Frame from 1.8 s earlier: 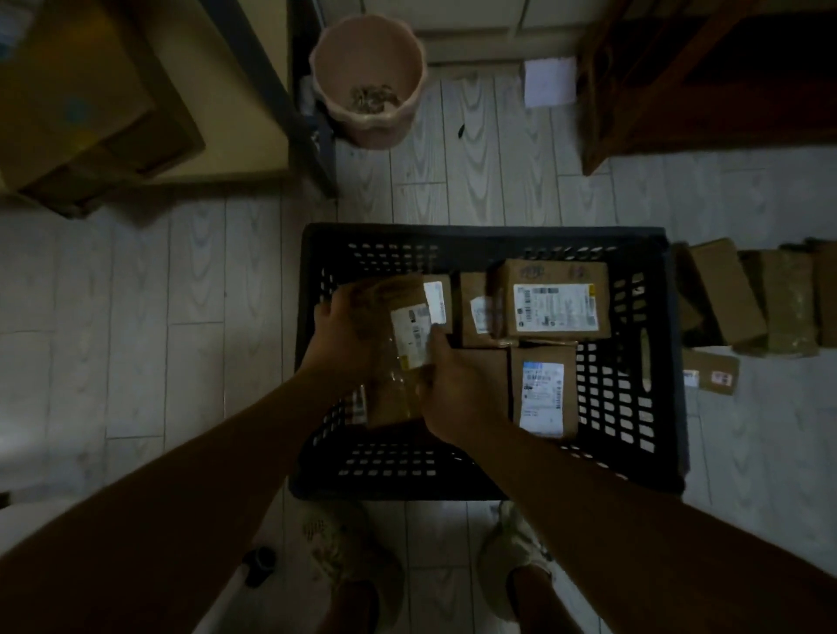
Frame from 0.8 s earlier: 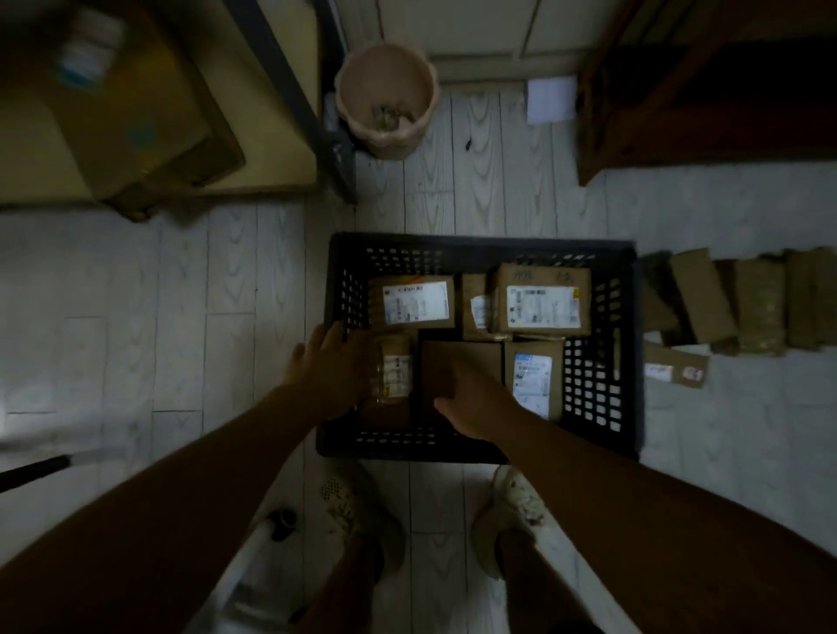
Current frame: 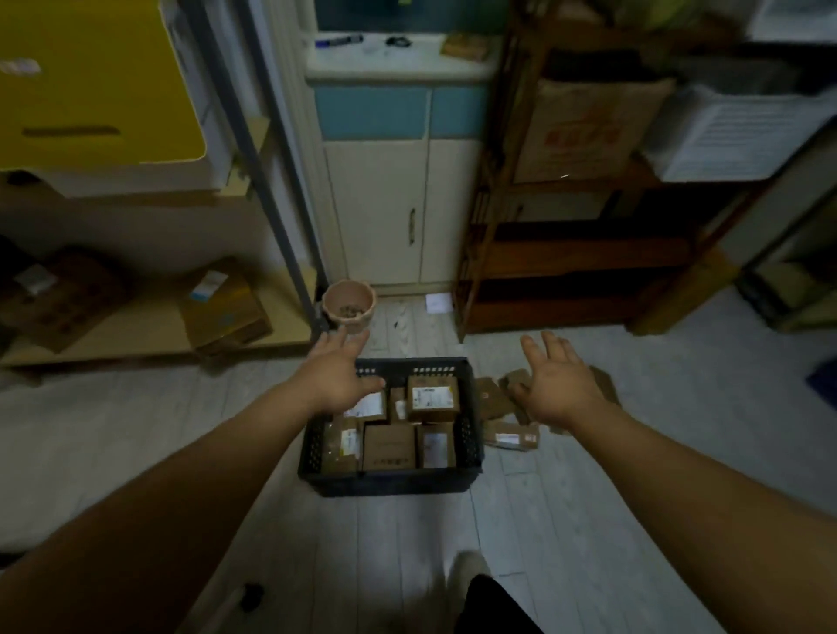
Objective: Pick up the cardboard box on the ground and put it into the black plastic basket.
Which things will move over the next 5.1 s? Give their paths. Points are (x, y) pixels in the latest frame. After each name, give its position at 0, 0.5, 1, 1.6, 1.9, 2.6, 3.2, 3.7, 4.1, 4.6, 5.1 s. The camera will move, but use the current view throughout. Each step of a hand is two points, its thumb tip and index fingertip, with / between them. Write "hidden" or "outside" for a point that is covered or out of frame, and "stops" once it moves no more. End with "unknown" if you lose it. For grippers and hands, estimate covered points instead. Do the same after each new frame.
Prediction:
flat plain cardboard box: (605, 386) (605, 386) (605, 386) (605, 386) (605, 386) (604, 394) (617, 349) (678, 295) (704, 238) (603, 254) (463, 272)
left hand: (384, 376)/(361, 322) (676, 364)/(643, 293) (749, 366)/(712, 315) (691, 319)/(658, 297) (661, 344)/(628, 332) (607, 394)/(605, 394) (622, 361)/(609, 353) (670, 293)/(662, 278) (712, 270)/(676, 255) (564, 271)/(556, 250) (434, 305)/(392, 259)
right hand: (507, 378)/(526, 327) outside outside (800, 325)/(805, 304) (721, 336)/(715, 323) (618, 405)/(615, 393) (642, 362)/(640, 349) (722, 270)/(732, 242) (786, 236)/(779, 218) (697, 261)/(682, 218) (519, 299)/(521, 245)

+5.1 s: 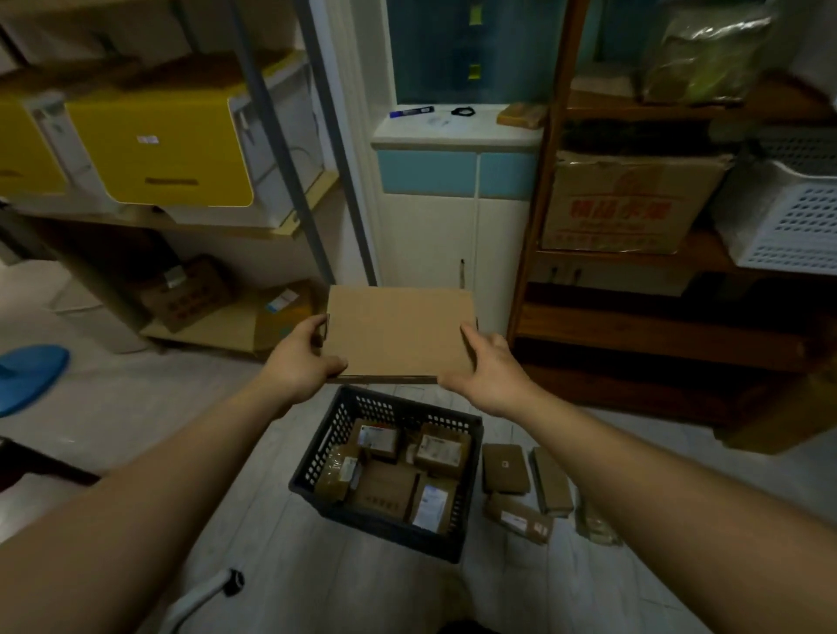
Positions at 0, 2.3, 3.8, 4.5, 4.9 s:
flat plain cardboard box: (399, 333) (377, 438) stops
left hand: (344, 360)/(323, 311) (349, 430)/(351, 409) (699, 563)/(678, 452) (787, 420)/(751, 369) (728, 410)/(695, 383)
right hand: (434, 372)/(465, 316) (381, 434)/(396, 418) outside outside outside

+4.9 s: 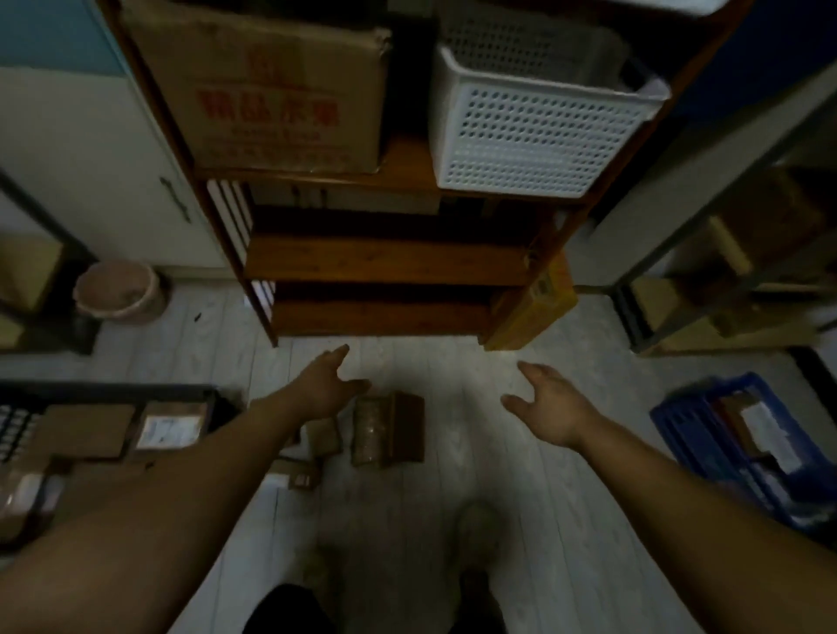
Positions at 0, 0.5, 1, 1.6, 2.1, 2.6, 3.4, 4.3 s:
flat plain cardboard box: (407, 426) (407, 426) (407, 422) (397, 393) (374, 365) (398, 398) outside outside
left hand: (371, 380)/(356, 344) (403, 423)/(393, 402) (398, 425)/(389, 418) (384, 407)/(375, 389) (339, 388)/(328, 347) (295, 456)/(296, 364) outside outside
right hand: (500, 395)/(522, 358) (442, 408)/(449, 390) (405, 435)/(415, 418) (408, 412)/(420, 388) (397, 393)/(424, 339) (452, 386)/(528, 290) outside outside

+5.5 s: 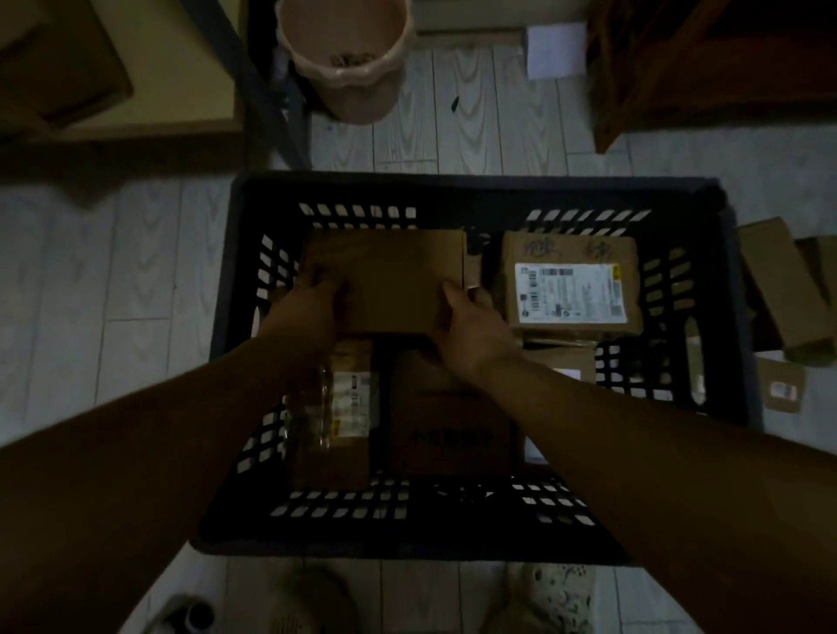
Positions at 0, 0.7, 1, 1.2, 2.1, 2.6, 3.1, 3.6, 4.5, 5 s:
cardboard box wrapped in shiny tape: (821, 288) (821, 288) (821, 288) (821, 288) (821, 288) (821, 288) (821, 288) (831, 296) outside hidden
left hand: (350, 311)/(343, 274) (184, 356)/(174, 214) unknown
right hand: (437, 327)/(443, 275) (469, 334)/(505, 271) unknown

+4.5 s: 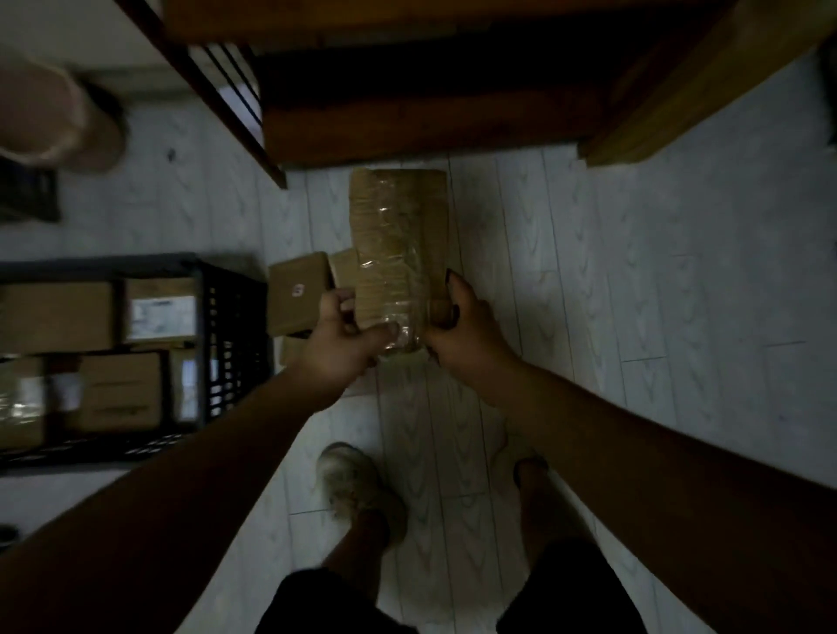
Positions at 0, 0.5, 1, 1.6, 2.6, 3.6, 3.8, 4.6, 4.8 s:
cardboard box wrapped in shiny tape: (399, 259) hidden hidden hidden outside (163, 405) (169, 407) stops

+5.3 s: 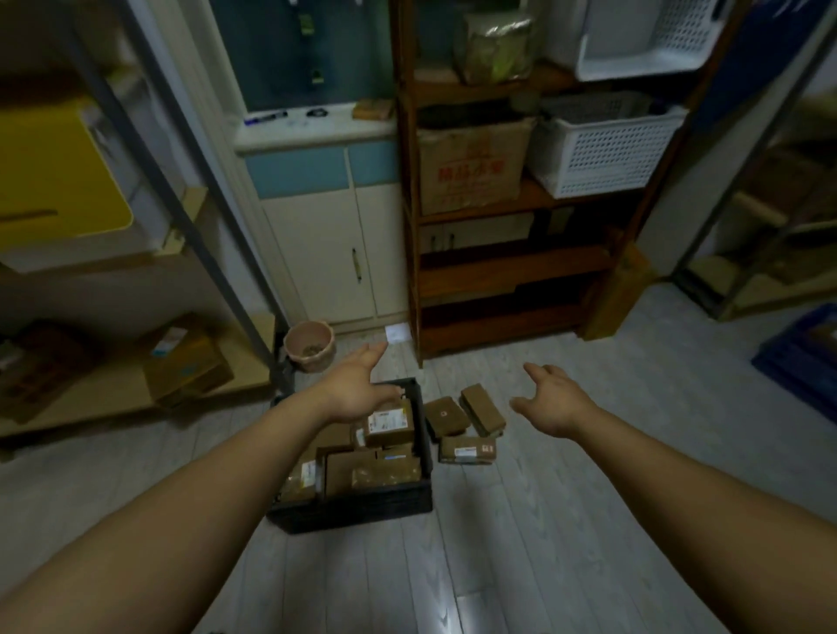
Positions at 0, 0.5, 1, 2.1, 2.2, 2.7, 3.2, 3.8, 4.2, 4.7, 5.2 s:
narrow brown cardboard box: (483, 409) (483, 409) (483, 409) (481, 409) (478, 415) (485, 386) (483, 302) (543, 236) (494, 269) (348, 318) (312, 312)
left hand: (401, 386)/(379, 333) (564, 365)/(533, 323) (511, 341)/(486, 322) (483, 405)/(479, 408) (479, 408)/(472, 412) (484, 386)/(483, 376) (483, 308)/(471, 291) (571, 258)/(529, 234) (501, 288)/(451, 263) (305, 322)/(266, 289) (288, 328)/(270, 280)
right hand: (511, 395)/(528, 356) (668, 384)/(679, 348) (595, 346)/(603, 327) (499, 405)/(497, 400) (493, 410)/(490, 406) (499, 381)/(494, 375) (502, 294)/(499, 281) (575, 253)/(578, 207) (537, 231)/(550, 197) (385, 306)/(404, 249) (340, 324)/(345, 272)

